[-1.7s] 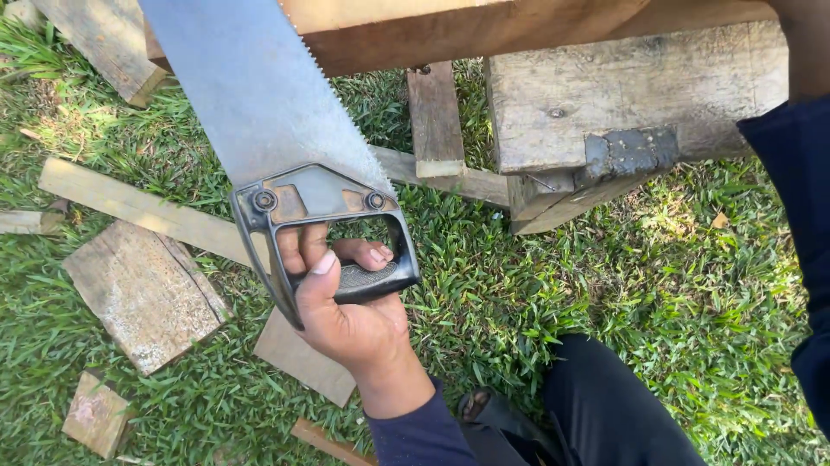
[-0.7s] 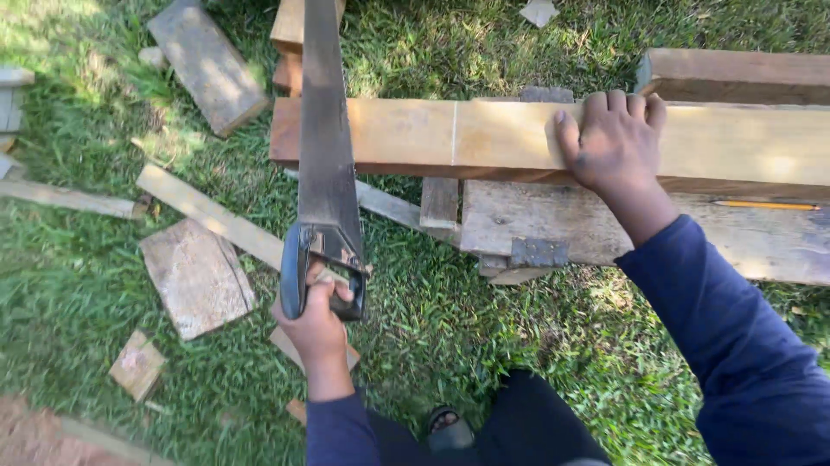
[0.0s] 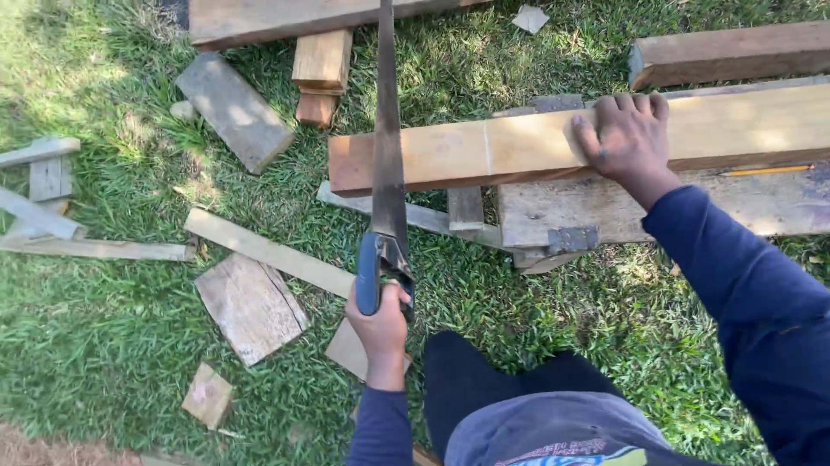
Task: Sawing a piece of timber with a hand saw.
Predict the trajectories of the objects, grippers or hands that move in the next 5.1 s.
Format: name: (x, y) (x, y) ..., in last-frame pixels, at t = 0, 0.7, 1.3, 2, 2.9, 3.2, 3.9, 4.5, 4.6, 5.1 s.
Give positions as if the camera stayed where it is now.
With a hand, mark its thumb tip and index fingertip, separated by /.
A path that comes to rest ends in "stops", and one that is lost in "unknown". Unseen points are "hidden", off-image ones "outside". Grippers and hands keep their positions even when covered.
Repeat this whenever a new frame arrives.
hand saw with blue-grey handle: (388, 162) (377, 161) (364, 156) (406, 174) (458, 205) (454, 206) (456, 210) stops
long yellow and brown timber beam: (597, 140) (614, 136) (637, 133) (596, 147) (579, 145) (583, 146) (580, 146) stops
left hand: (391, 279)/(389, 275) (374, 285)/(365, 275) (371, 266)/(363, 258) (419, 283)/(397, 257) (466, 318)/(441, 284) (464, 320)/(440, 286) (469, 327)/(445, 287) stops
right hand: (579, 119)/(604, 117) (561, 129)/(586, 124) (539, 186)/(534, 106) (537, 184)/(544, 113) (470, 133)/(470, 114) (472, 144)/(464, 117) stops

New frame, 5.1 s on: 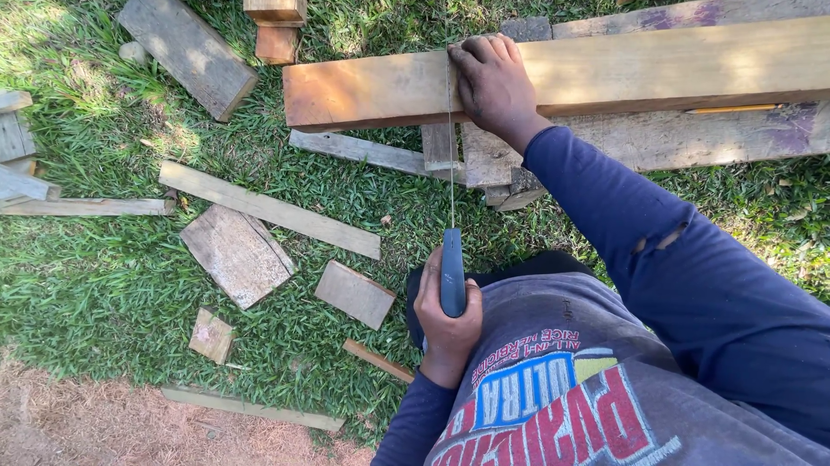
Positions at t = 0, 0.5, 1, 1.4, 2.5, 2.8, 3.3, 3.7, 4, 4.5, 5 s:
hand saw with blue-grey handle: (451, 162) (451, 172) (451, 142) (450, 155) (448, 164) (449, 136) (451, 147) (453, 109) (451, 107) (448, 150) (452, 124)
left hand: (468, 281)/(444, 244) (465, 293)/(443, 254) (465, 260)/(443, 222) (465, 276)/(442, 237) (464, 286)/(440, 242) (464, 257)/(441, 217) (467, 269)/(443, 227) (469, 227)/(446, 187) (467, 222)/(445, 184) (461, 265)/(439, 227) (463, 241)/(443, 203)

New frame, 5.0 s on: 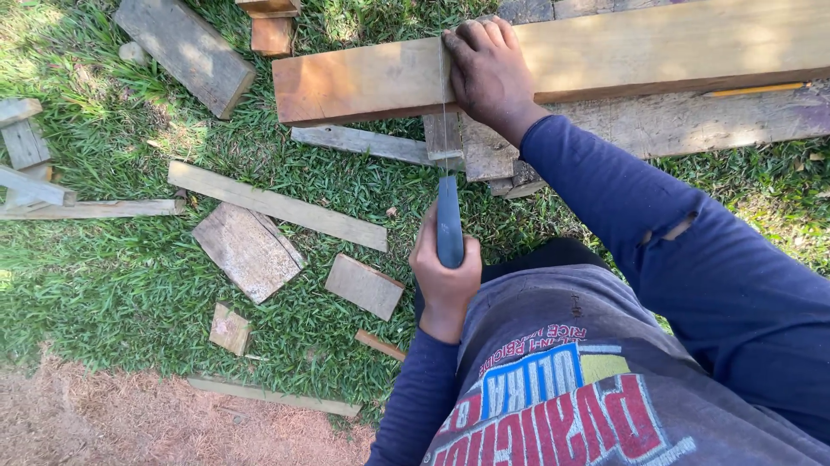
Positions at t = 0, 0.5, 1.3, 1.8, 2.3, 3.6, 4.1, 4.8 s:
hand saw with blue-grey handle: (445, 116) (449, 105) (330, 153) (355, 124) (385, 78) (407, 104) (435, 157) (447, 167)
long yellow and brown timber beam: (571, 58) (577, 59) (572, 59) (585, 70) (618, 64) (599, 79) (570, 85) (573, 87)
left hand: (462, 236)/(439, 199) (468, 226)/(443, 186) (390, 269)/(382, 264) (405, 244)/(389, 229) (409, 195)/(392, 178) (438, 214)/(430, 208) (459, 272)/(439, 250) (476, 283)/(444, 252)
right hand: (454, 64)/(446, 29) (456, 67)/(448, 28) (456, 94)/(458, 28) (485, 262)/(461, 236) (558, 59)/(584, 26) (524, 98)/(541, 36) (476, 146)/(476, 53) (462, 145)/(449, 59)

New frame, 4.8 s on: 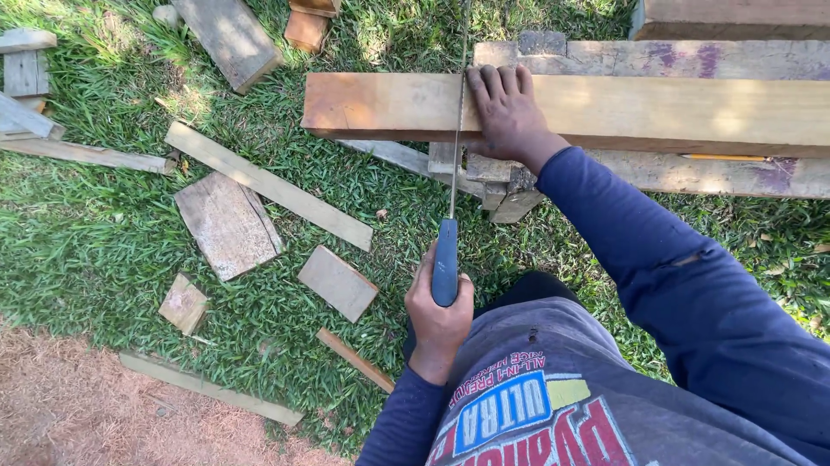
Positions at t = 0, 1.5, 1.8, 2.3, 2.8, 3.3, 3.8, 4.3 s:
hand saw with blue-grey handle: (456, 155) (459, 162) (459, 175) (455, 187) (459, 135) (457, 164) (461, 136) (454, 168)
left hand: (461, 276)/(436, 239) (463, 282)/(442, 243) (461, 296)/(441, 256) (455, 312)/(436, 272) (457, 250)/(441, 214) (461, 281)/(444, 242) (466, 245)/(448, 209) (456, 282)/(439, 245)

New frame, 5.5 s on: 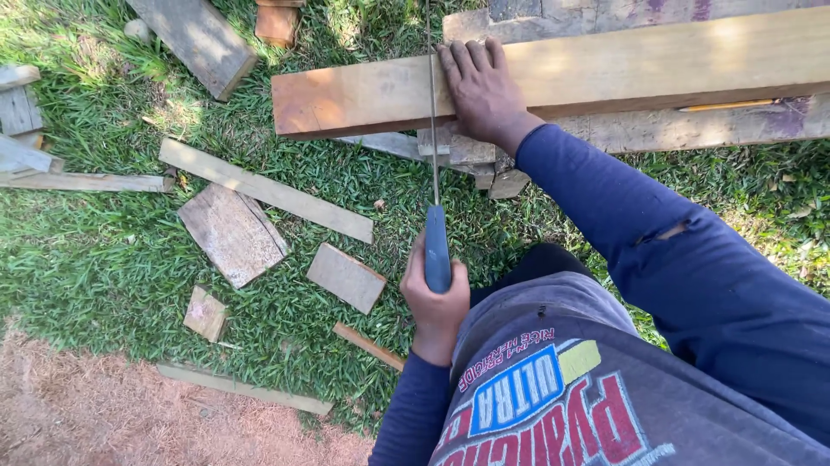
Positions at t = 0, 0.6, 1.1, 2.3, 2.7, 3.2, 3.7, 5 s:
hand saw with blue-grey handle: (433, 140) (398, 142) (419, 149) (434, 149) (433, 145) (425, 105) (424, 68) (369, 96)
long yellow and brown timber beam: (564, 76) (568, 67) (569, 99) (568, 71) (566, 63) (555, 40) (559, 23) (562, 49)
left hand: (451, 259)/(428, 225) (428, 263)/(397, 232) (443, 273)/(412, 242) (453, 273)/(424, 241) (455, 268)/(425, 233) (449, 225)/(418, 189) (448, 184)/(418, 151) (404, 221)/(382, 201)
right hand: (453, 121)/(444, 37) (483, 121)/(485, 32) (499, 123)/(487, 76) (478, 125)/(465, 46) (477, 112)/(461, 36) (468, 71)/(459, 16) (469, 78)/(475, 2) (465, 110)/(471, 38)

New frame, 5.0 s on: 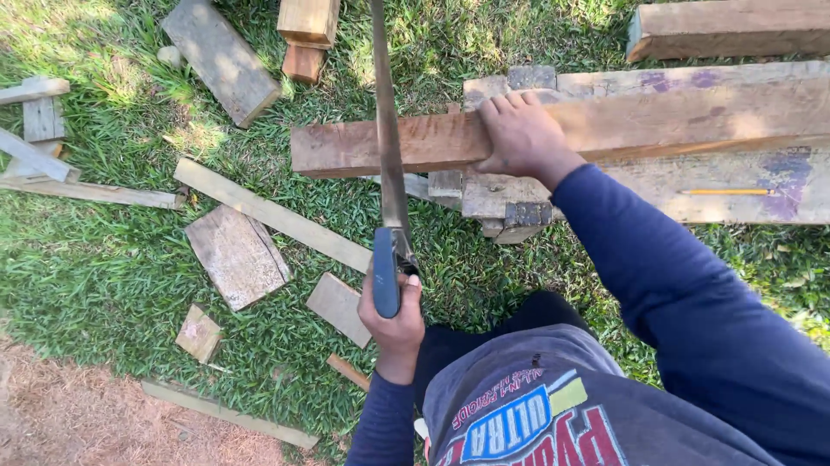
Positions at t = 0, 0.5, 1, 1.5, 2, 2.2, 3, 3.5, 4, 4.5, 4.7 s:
hand saw with blue-grey handle: (390, 162) (428, 189) (441, 187) (443, 190) (444, 192) (443, 186) (434, 165) (439, 169) (440, 175) (440, 188) (442, 193)
long yellow and brown timber beam: (568, 131) (566, 146) (565, 147) (569, 146) (569, 145) (569, 142) (566, 129) (564, 128) (560, 128) stops
left hand: (412, 278)/(394, 257) (449, 306)/(420, 272) (461, 307)/(429, 271) (463, 311)/(432, 274) (464, 310)/(433, 274) (463, 305)/(434, 267) (459, 280)/(428, 244) (460, 281)/(429, 245) (461, 286)/(431, 248) (460, 301)/(431, 264) (462, 306)/(433, 268)
right hand: (476, 175)/(486, 113) (475, 194)/(477, 140) (479, 190)/(459, 138) (475, 186)/(455, 134) (476, 185)/(450, 131) (475, 182)/(450, 126) (468, 172)/(450, 110) stops

